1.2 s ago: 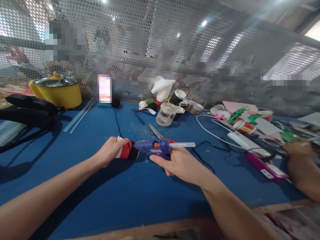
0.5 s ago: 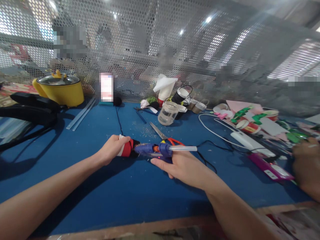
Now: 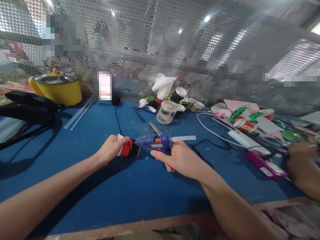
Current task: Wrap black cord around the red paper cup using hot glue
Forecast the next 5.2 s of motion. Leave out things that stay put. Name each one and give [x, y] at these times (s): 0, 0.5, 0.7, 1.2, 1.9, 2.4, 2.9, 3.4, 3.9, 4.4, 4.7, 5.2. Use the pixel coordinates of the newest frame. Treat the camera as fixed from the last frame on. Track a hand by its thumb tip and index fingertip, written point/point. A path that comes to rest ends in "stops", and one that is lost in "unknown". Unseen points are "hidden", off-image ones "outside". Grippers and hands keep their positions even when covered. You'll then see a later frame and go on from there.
blue hot glue gun: [156, 143] [156, 139] [156, 139] [157, 142] [157, 144] [156, 148] [155, 152] [158, 145] [157, 139] [157, 140] [159, 144] [168, 125]
right hand: [152, 151]/[158, 163] [153, 149]/[159, 160] [152, 148]/[160, 161] [153, 151]/[167, 167] [153, 153]/[164, 168] [154, 155]/[169, 172] [153, 160]/[171, 177] [155, 154]/[164, 168] [153, 148]/[161, 161] [153, 149]/[162, 162] [156, 153]/[165, 166] [165, 134]/[167, 136]

